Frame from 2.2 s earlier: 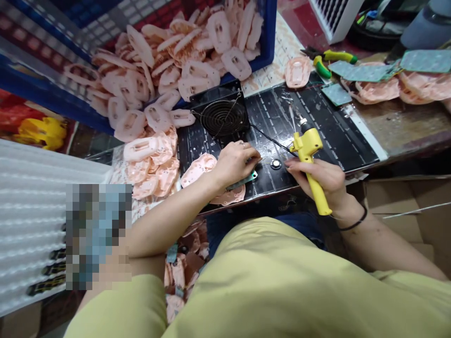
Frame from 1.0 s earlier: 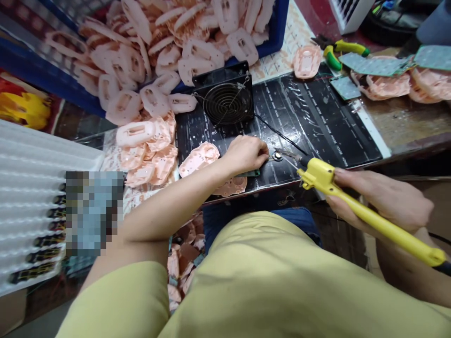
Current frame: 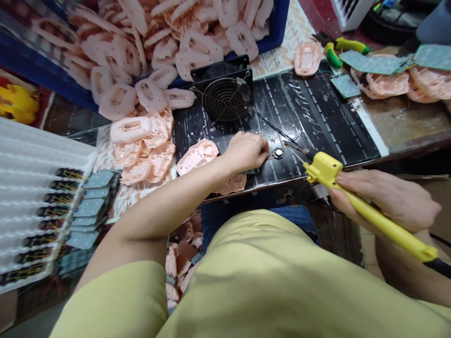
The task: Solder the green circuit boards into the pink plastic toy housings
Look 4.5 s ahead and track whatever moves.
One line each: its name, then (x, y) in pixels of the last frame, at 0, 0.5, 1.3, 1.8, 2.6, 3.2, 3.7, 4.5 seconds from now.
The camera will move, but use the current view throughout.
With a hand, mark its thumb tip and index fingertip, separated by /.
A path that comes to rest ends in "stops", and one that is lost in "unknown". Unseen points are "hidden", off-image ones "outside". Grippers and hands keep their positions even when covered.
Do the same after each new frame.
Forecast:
yellow soldering gun: (317, 165) (316, 148) (302, 142) (307, 133) (272, 126) (203, 138) (226, 144) (245, 160)
green circuit board with wires: (251, 171) (245, 168) (241, 166) (236, 164) (215, 162) (143, 198) hidden hidden
small round speaker: (278, 153) (278, 153) (275, 150) (276, 143) (249, 148) hidden hidden hidden
pink plastic toy housing: (197, 156) (197, 156) (197, 156) (197, 156) (197, 156) (190, 164) (213, 155) (214, 154)
left hand: (265, 153)/(265, 154) (260, 148)/(261, 150) (267, 155)/(262, 159) (261, 146)/(250, 144) (224, 137)/(227, 139) (167, 164)/(169, 163) (197, 152)/(203, 151) (204, 153)/(208, 154)

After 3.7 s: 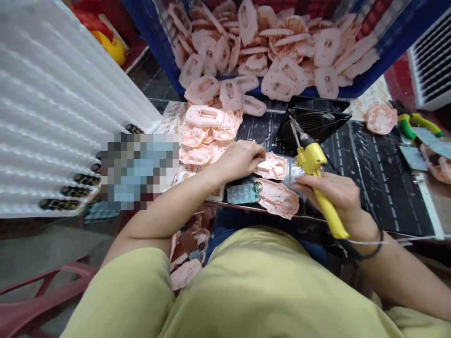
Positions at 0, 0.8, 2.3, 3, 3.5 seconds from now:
yellow soldering gun: (314, 169) (314, 187) (330, 192) (320, 198) (318, 198)
left hand: (260, 159)/(263, 160) (262, 161)/(263, 163) (262, 157)/(266, 159) (263, 169)/(261, 170) (263, 169)/(261, 169)
right hand: (295, 188)/(294, 179) (312, 197)/(318, 194) (328, 198)/(338, 193) (316, 207)/(325, 198) (315, 208)/(323, 210)

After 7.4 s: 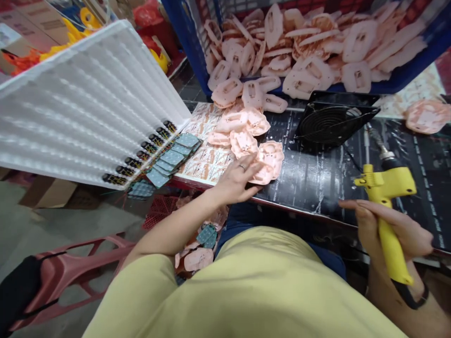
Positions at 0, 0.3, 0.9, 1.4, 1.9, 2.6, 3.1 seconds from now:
yellow soldering gun: (384, 195) (332, 177) (327, 180) (334, 180) (333, 181) (340, 200) (318, 188)
pink plastic toy housing: (268, 161) (286, 176) (300, 178) (308, 180) (309, 180) (307, 203) (291, 196)
pink plastic toy housing: (243, 144) (264, 157) (271, 161) (268, 162) (271, 160) (275, 171) (269, 165)
pink plastic toy housing: hidden hidden (254, 145) (244, 148) (232, 150) (232, 150) (234, 155)
left hand: (258, 187)/(263, 165) (266, 193)/(277, 178) (259, 168)/(269, 163) (248, 161)/(246, 152) (251, 176)/(262, 173) (278, 181)/(280, 170) (224, 166)/(235, 156)
right hand: (348, 206)/(345, 200) (316, 191)/(310, 189) (303, 200)/(307, 192) (314, 200)/(315, 192) (315, 200)/(316, 190) (319, 225)/(320, 215) (305, 210)/(302, 201)

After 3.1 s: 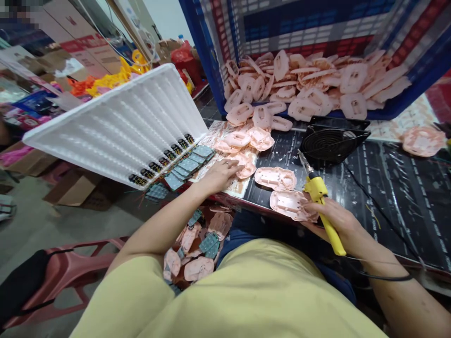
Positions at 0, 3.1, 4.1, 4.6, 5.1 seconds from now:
yellow soldering gun: (318, 197) (317, 185) (334, 199) (359, 212) (383, 227)
pink plastic toy housing: (292, 205) (292, 194) stops
pink plastic toy housing: (242, 165) (255, 155) stops
brown-backed circuit board with speaker: hidden (239, 195) (293, 216) (252, 211) hidden
left hand: (233, 174)/(243, 167) (223, 173)/(221, 179) (275, 191)/(279, 186) (284, 180)/(273, 181) (285, 193)/(283, 194)
right hand: (306, 218)/(303, 209) (294, 217)/(301, 199) (307, 220)/(312, 217) (327, 224)/(334, 223) (383, 241)/(404, 217)

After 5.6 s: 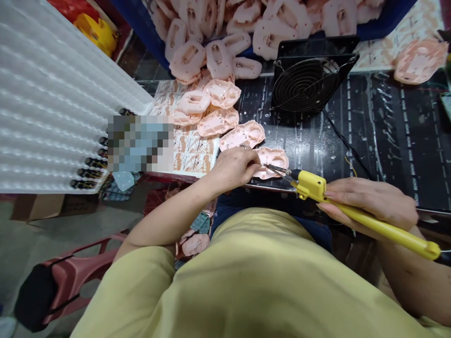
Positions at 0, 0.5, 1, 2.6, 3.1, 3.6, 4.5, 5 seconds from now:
yellow soldering gun: (319, 192) (323, 192) (326, 185) (321, 161) (310, 161) (309, 156) (306, 142) (276, 117)
brown-backed circuit board with speaker: hidden hidden hidden hidden (101, 88) (143, 100) (262, 168) (193, 184)
left hand: (260, 166)/(255, 167) (261, 166)/(256, 167) (258, 159)/(257, 161) (154, 136)/(169, 128) (104, 104)/(113, 101) (134, 114)/(145, 112) (244, 138)/(257, 144) (222, 149)/(222, 149)
right hand: (318, 203)/(325, 204) (321, 202)/(327, 200) (324, 194)/(332, 181) (306, 183)/(299, 179) (300, 181)/(292, 175) unknown

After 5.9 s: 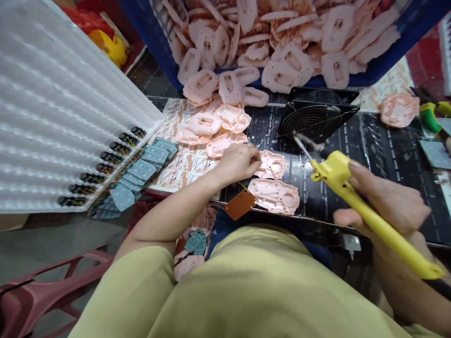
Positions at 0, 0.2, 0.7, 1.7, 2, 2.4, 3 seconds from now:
yellow soldering gun: (339, 178) (329, 184) (313, 184) (314, 185) (333, 186) (328, 189) (314, 193)
right hand: (325, 204)/(342, 173) (328, 195)/(342, 176) (313, 196)/(319, 194) (312, 197)/(321, 194) (327, 193)/(337, 191) (324, 199)/(343, 180) (312, 206)/(319, 198)

